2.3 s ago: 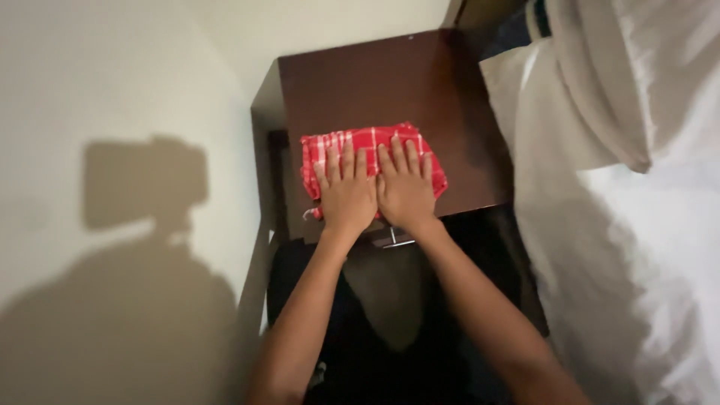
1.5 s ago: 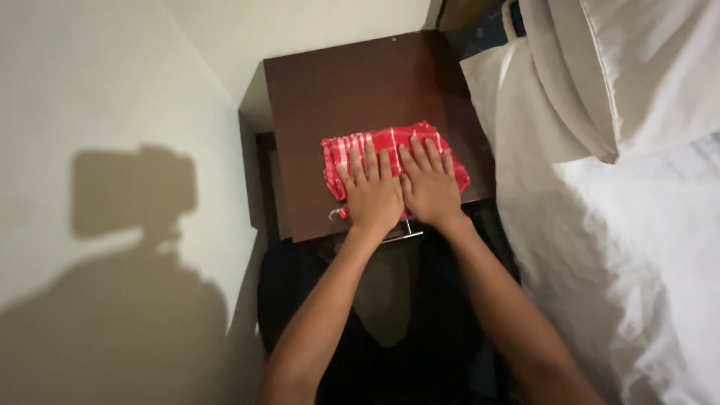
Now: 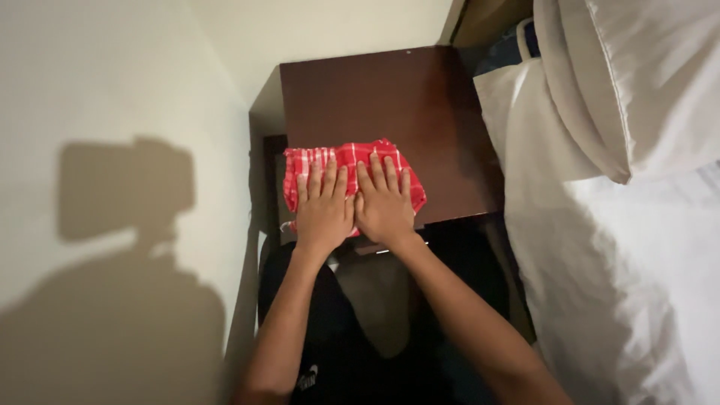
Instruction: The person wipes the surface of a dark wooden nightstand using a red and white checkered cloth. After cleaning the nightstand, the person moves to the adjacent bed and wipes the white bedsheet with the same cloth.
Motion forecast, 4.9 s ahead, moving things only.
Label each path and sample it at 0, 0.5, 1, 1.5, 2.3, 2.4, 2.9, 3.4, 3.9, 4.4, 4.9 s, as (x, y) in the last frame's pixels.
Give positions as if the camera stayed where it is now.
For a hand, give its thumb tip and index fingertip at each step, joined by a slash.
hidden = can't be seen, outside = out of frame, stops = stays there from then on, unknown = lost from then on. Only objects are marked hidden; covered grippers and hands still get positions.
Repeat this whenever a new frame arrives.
red and white checkered cloth: (353, 188) (349, 177) (354, 172) (352, 179) (347, 159) (346, 154) (348, 114) (351, 80) (349, 53) (342, 34) (354, 75)
left hand: (351, 196)/(341, 168) (349, 189)/(337, 160) (355, 180)/(343, 154) (351, 182)/(338, 158) (348, 163)/(335, 139) (346, 159)/(332, 135) (349, 118)/(332, 96) (353, 84)/(336, 63) (352, 56)/(335, 37) (344, 37)/(328, 20) (355, 77)/(339, 60)
right hand: (358, 196)/(362, 163) (355, 188)/(354, 155) (361, 179)/(360, 148) (358, 183)/(362, 154) (354, 164)/(357, 134) (352, 159)/(355, 129) (353, 117)/(356, 88) (355, 83)/(359, 55) (353, 54)/(356, 27) (347, 35)/(349, 10) (360, 76)/(361, 50)

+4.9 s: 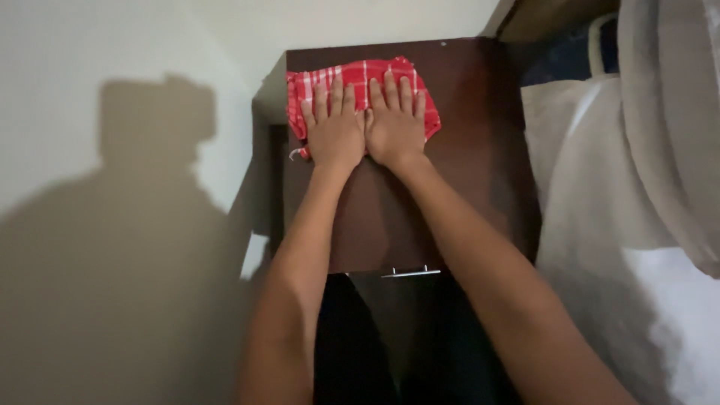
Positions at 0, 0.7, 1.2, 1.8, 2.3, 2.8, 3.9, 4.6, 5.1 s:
red and white checkered cloth: (362, 108) (408, 117) (407, 118) (415, 123) (411, 116) (422, 171) (413, 218) (401, 218) (391, 223)
left hand: (362, 111)/(348, 85) (409, 122)/(399, 93) (408, 121)/(396, 95) (415, 127)/(406, 100) (413, 118)/(403, 95) (422, 176)/(413, 150) (418, 219)/(405, 189) (399, 224)/(391, 191) (388, 232)/(378, 198)
right hand: (368, 112)/(377, 80) (415, 124)/(425, 94) (413, 121)/(423, 93) (420, 129)/(430, 100) (419, 119)/(428, 95) (427, 179)/(439, 152) (419, 225)/(434, 194) (404, 224)/(420, 190) (394, 229)/(404, 194)

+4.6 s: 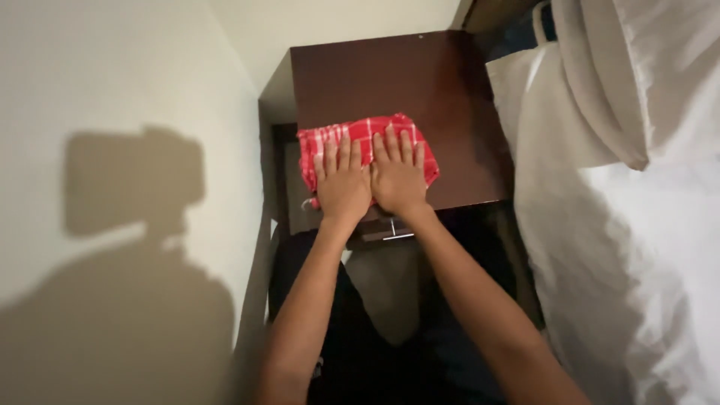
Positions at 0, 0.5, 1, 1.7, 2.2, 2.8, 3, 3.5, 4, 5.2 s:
red and white checkered cloth: (368, 161) (360, 167) (371, 160) (357, 146) (355, 135) (356, 166) (368, 171) (359, 152) (358, 131) (341, 68)
left hand: (367, 166)/(355, 140) (358, 173)/(344, 147) (372, 163)/(358, 140) (358, 151)/(342, 128) (356, 145)/(346, 119) (356, 169)/(342, 147) (364, 177)/(355, 154) (362, 158)/(342, 133) (359, 139)/(343, 115) (340, 70)/(322, 52)
right hand: (371, 165)/(380, 134) (363, 171)/(367, 140) (378, 165)/(382, 137) (361, 150)/(367, 122) (361, 143)/(358, 115) (362, 173)/(365, 143) (376, 179)/(372, 151) (367, 159)/(357, 130) (363, 139)/(354, 112) (345, 71)/(338, 44)

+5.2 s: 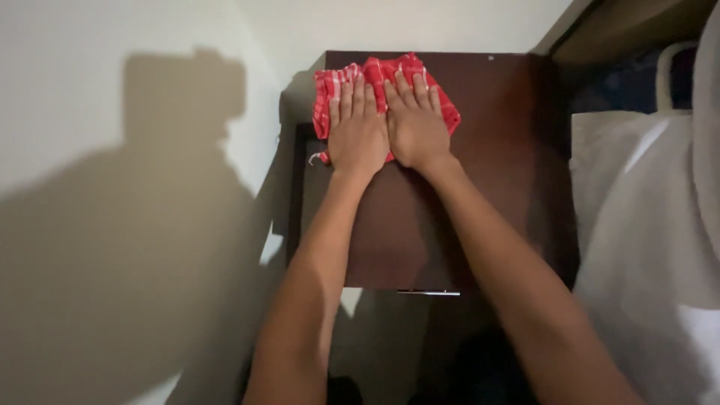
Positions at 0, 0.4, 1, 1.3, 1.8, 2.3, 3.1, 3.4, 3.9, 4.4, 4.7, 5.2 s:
red and white checkered cloth: (385, 109) (402, 110) (408, 185) (429, 239) (458, 231) (460, 154) (460, 131) (458, 129) (465, 169) (475, 247) (470, 266) (446, 200)
left hand: (382, 112)/(367, 84) (400, 115)/(384, 87) (408, 190)/(399, 163) (425, 247)/(415, 213) (461, 240)/(452, 203) (463, 158)/(454, 128) (463, 133)/(448, 108) (463, 131)/(446, 108) (465, 176)/(453, 146) (476, 259)/(465, 220) (472, 281)/(462, 240) (450, 207)/(435, 172)
right hand: (389, 115)/(389, 81) (403, 116)/(412, 84) (412, 193)/(425, 160) (432, 250)/(446, 216) (462, 242)/(480, 209) (464, 160)/(480, 131) (464, 135)/(476, 108) (461, 133)/(474, 105) (469, 176)/(484, 146) (477, 258)/(500, 222) (472, 277)/(494, 241) (453, 207)/(467, 174)

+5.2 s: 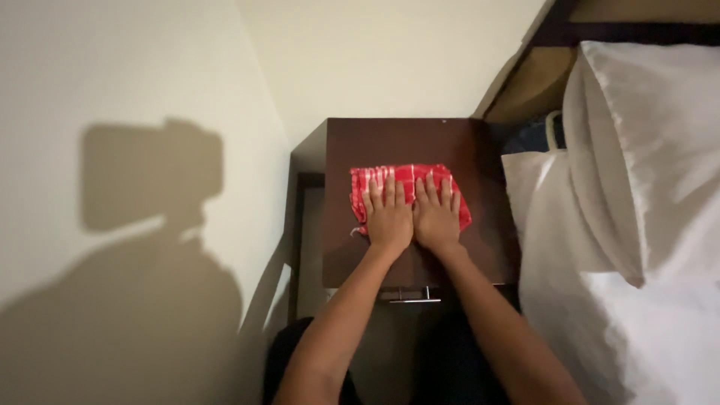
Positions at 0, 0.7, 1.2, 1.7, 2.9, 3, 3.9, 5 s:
red and white checkered cloth: (408, 200) (401, 164) (403, 182) (395, 241) (373, 180) (371, 174) (361, 157) (351, 120)
left hand: (412, 204)/(398, 181) (401, 165)/(391, 147) (401, 186)/(389, 165) (395, 251)/(380, 220) (374, 185)/(359, 157) (371, 180)/(360, 152) (360, 164)/(352, 138) (350, 121)/(340, 99)
right hand: (414, 204)/(421, 180) (406, 166)/(413, 145) (406, 189)/(414, 165) (402, 248)/(403, 216) (380, 184)/(382, 154) (377, 178)/(380, 148) (365, 163)/(363, 136) (354, 122)/(358, 97)

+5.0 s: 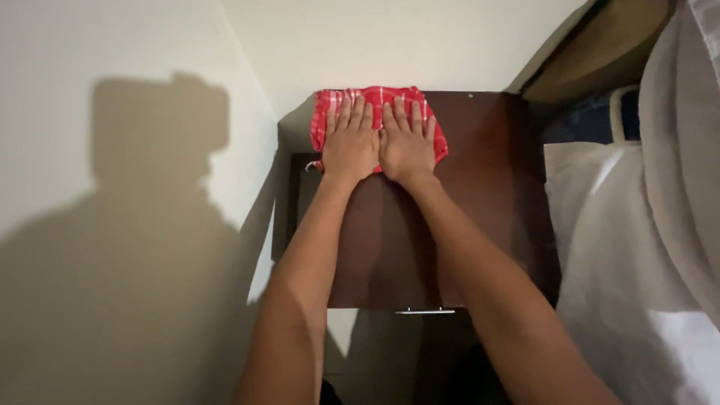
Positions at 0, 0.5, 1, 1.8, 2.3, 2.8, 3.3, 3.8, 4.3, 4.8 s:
red and white checkered cloth: (377, 129) (379, 114) (388, 125) (370, 141) (366, 171) (374, 209) (377, 250) (365, 346) (354, 391) outside
left hand: (376, 131)/(366, 104) (376, 109)/(369, 83) (384, 132)/(381, 91) (375, 136)/(377, 108) (368, 153)/(370, 128) (375, 188)/(372, 167) (375, 231)/(373, 207) (362, 321)/(359, 288) (357, 374)/(358, 349) outside
right hand: (382, 132)/(389, 103) (392, 115)/(388, 86) (404, 137)/(399, 99) (399, 135)/(394, 114) (396, 159)/(393, 119) (402, 210)/(400, 158) (407, 234)/(395, 195) (393, 373)/(389, 313) (390, 399)/(385, 356) outside

